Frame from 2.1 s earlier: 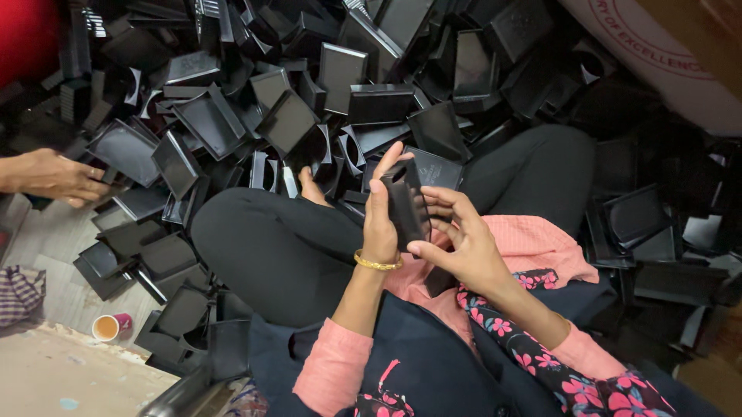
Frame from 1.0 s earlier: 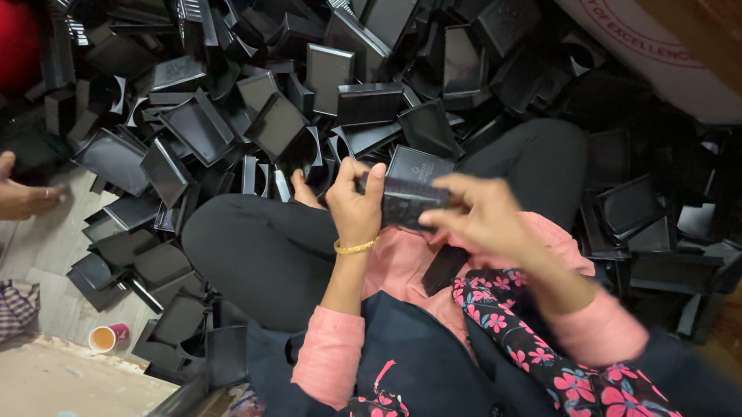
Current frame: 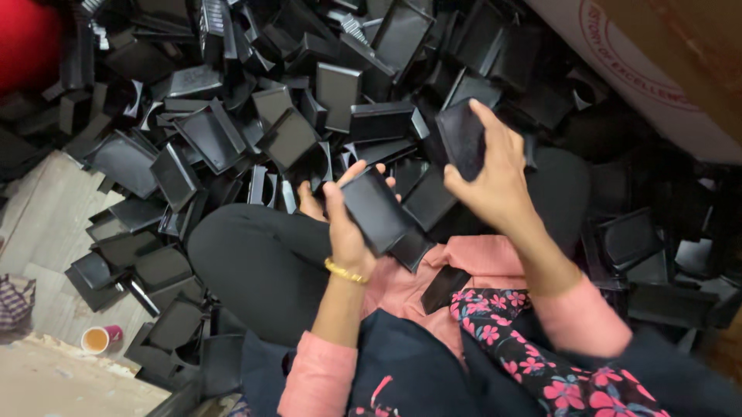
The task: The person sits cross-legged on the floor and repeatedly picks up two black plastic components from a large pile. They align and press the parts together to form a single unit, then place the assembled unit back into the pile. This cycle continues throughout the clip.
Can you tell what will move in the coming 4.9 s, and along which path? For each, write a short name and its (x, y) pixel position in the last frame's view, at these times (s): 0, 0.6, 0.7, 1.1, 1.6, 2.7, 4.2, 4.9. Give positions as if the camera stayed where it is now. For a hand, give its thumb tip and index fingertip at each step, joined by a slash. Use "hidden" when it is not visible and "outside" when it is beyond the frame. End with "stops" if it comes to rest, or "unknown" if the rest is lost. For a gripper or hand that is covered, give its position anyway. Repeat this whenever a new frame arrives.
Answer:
black plastic case lid: (374, 210) (391, 237) (391, 232) (399, 237) hidden hidden hidden hidden
ribbed black plastic case half: (461, 139) (406, 228) (404, 224) (404, 220) hidden hidden hidden hidden
black plastic case lid: hidden hidden hidden hidden hidden hidden (409, 264) (380, 221)
left hand: (328, 185)/(363, 163) (362, 187)/(392, 162) (359, 192)/(390, 165) (379, 199)/(357, 211) (429, 192)/(420, 154) (369, 194)/(397, 171) (403, 244)/(405, 231) (345, 193)/(383, 172)
right hand: (442, 177)/(463, 112) (409, 252)/(414, 200) (413, 249)/(412, 202) (414, 248)/(419, 228) (455, 181)/(454, 142) (427, 262)/(436, 212) (512, 33)/(521, 29) (444, 201)/(442, 160)

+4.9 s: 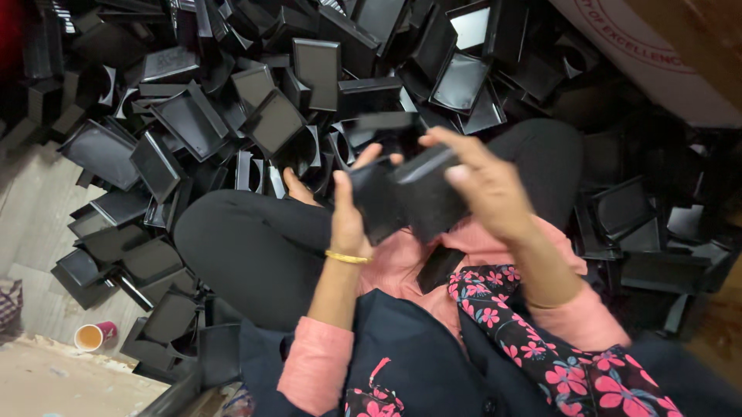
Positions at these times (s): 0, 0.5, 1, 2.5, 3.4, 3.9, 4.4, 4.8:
black plastic case lid: (376, 199) (387, 208) (399, 227) hidden hidden hidden hidden hidden
ribbed black plastic case half: (431, 191) (410, 205) (404, 215) hidden hidden hidden hidden hidden
black plastic case lid: hidden hidden hidden (385, 196) (390, 208) (400, 211) outside hidden
ribbed black plastic case half: hidden hidden hidden hidden (403, 200) (404, 199) outside hidden
left hand: (338, 172)/(377, 149) (359, 181)/(387, 154) (384, 183)/(377, 187) (363, 163)/(368, 145) (362, 171)/(390, 148) (368, 154)/(373, 171) (295, 41)/(280, 23) outside
right hand: (441, 174)/(437, 131) (408, 217)/(417, 164) (418, 223)/(401, 207) (416, 222)/(420, 200) (392, 216)/(418, 165) (419, 196)/(400, 207) outside (497, 114)/(483, 104)

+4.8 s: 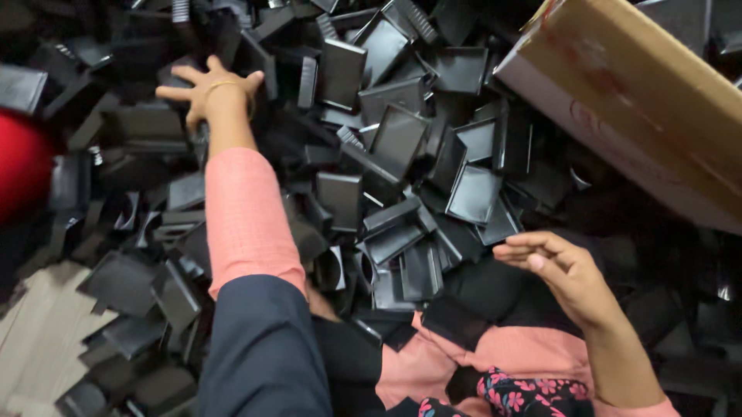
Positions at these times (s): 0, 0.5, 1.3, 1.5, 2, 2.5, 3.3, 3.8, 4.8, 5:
black plastic case lid: hidden hidden hidden hidden (438, 313) (453, 322) (431, 355) (440, 373) hidden hidden
ribbed black plastic case half: hidden hidden (514, 251) (514, 251) (546, 288) (494, 330) (473, 351) (460, 386) hidden hidden
black plastic case lid: hidden hidden hidden hidden hidden hidden hidden hidden (426, 287) (440, 344)
left hand: (263, 80)/(212, 52) (264, 122)/(246, 80) (404, 285)/(393, 275) (410, 173)/(357, 138) (429, 318)/(421, 258) (425, 303)/(450, 275) (374, 310)/(414, 292) (386, 325)/(435, 302) (416, 316)/(410, 305) (425, 379)/(411, 359)
right hand: (532, 256)/(513, 240) (482, 173)/(478, 161) (463, 320)/(434, 275) (469, 341)/(441, 302) (562, 316)/(577, 262) (494, 365)/(491, 297) (477, 383)/(486, 322) (477, 404)/(465, 351) (480, 286)/(493, 267) (480, 286)/(496, 272)

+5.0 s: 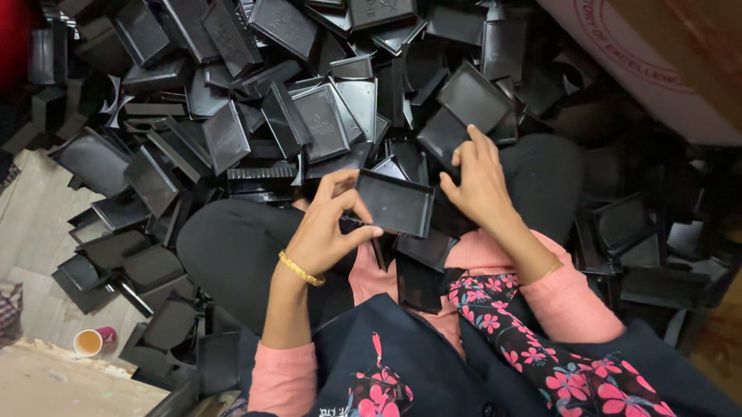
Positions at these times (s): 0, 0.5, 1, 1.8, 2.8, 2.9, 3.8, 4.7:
black plastic case lid: (394, 204) (365, 195) (384, 243) hidden hidden hidden hidden hidden
ribbed black plastic case half: (444, 139) (395, 189) (391, 240) hidden hidden hidden hidden hidden
black plastic case lid: hidden hidden hidden hidden (372, 201) (378, 207) (405, 199) hidden
left hand: (378, 234)/(366, 216) (327, 173)/(355, 137) (347, 184)/(373, 199) (281, 176)/(275, 158) (322, 177)/(356, 146) (336, 180)/(370, 151) (355, 161)/(366, 161) (328, 159)/(323, 120)
right hand: (446, 176)/(462, 160) (400, 227)/(420, 169) (404, 256)/(387, 222) (548, 64)/(558, 24) (415, 229)/(434, 193) (410, 231)/(430, 181) (437, 211)/(456, 193) (461, 64)/(474, 53)

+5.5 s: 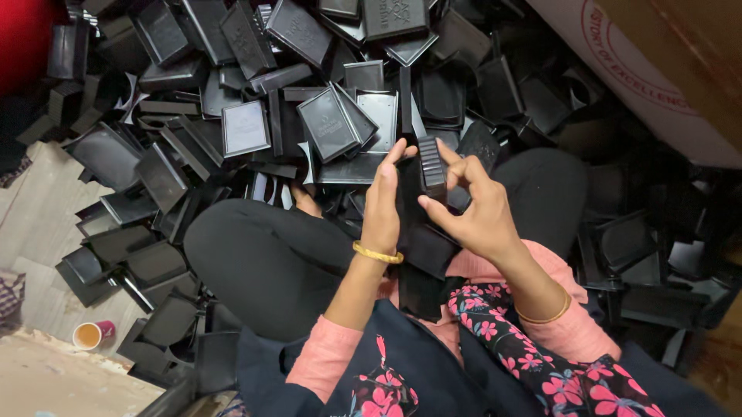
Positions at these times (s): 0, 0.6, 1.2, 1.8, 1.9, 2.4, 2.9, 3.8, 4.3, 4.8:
black plastic case lid: (406, 191) (415, 217) (578, 70) hidden hidden hidden hidden hidden hidden hidden
ribbed black plastic case half: (431, 166) (426, 213) (584, 64) hidden hidden hidden hidden hidden hidden hidden
black plastic case lid: hidden hidden hidden (387, 185) (394, 199) (407, 211) (405, 223) hidden hidden hidden
ribbed black plastic case half: hidden hidden hidden (464, 160) (483, 172) (419, 200) (412, 210) hidden hidden hidden
black plastic case lid: hidden hidden hidden hidden hidden hidden hidden (378, 168) (405, 206) (407, 211)
left hand: (383, 165)/(403, 140) (401, 179)/(418, 167) (355, 119)/(349, 112) (395, 168)/(381, 141) (393, 177)/(383, 144) (408, 188)/(404, 151) (380, 170)/(366, 190) (336, 167)/(336, 150) (365, 167)/(406, 156) (369, 170)/(408, 163)
right hand: (426, 201)/(456, 185) (420, 201)/(415, 188) (630, 111)/(622, 118) (448, 177)/(470, 130) (473, 183)/(496, 139) (419, 222)/(425, 168) (424, 240)/(423, 213) (493, 138)/(495, 135) (491, 149)/(490, 124) (495, 147)/(486, 117)

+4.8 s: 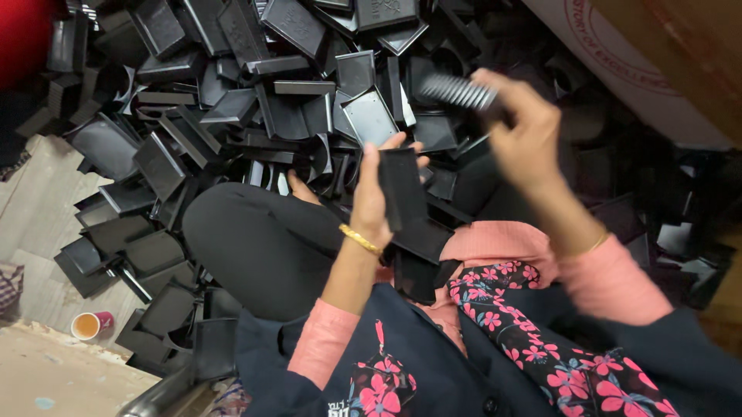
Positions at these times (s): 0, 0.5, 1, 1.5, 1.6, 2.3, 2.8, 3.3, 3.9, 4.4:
black plastic case lid: (402, 188) (375, 183) (395, 206) (633, 10) hidden hidden hidden hidden hidden hidden
ribbed black plastic case half: (461, 96) (392, 168) (403, 191) (638, 4) hidden hidden hidden hidden hidden hidden
black plastic case lid: hidden hidden hidden hidden hidden (337, 78) (375, 192) (297, 87) (388, 167) (374, 181)
ribbed black plastic case half: hidden hidden hidden hidden hidden (397, 125) (377, 143) (428, 135) (398, 165) (379, 170)
left hand: (365, 147)/(402, 140) (345, 144)/(373, 118) (381, 154)/(363, 170) (313, 54)/(313, 58) outside (330, 105)/(328, 64) (342, 126)/(382, 114) (230, 31)/(269, 18) (373, 110)/(389, 101) (326, 114)/(347, 138)
right hand: (486, 121)/(476, 91) (399, 208)/(401, 160) (427, 196)/(404, 189) (660, 52)/(612, 41) (646, 34)/(592, 35) (414, 146)/(421, 140) (389, 199)/(392, 150) (430, 161)/(437, 116) (397, 188)/(406, 146) (397, 200)/(411, 181)

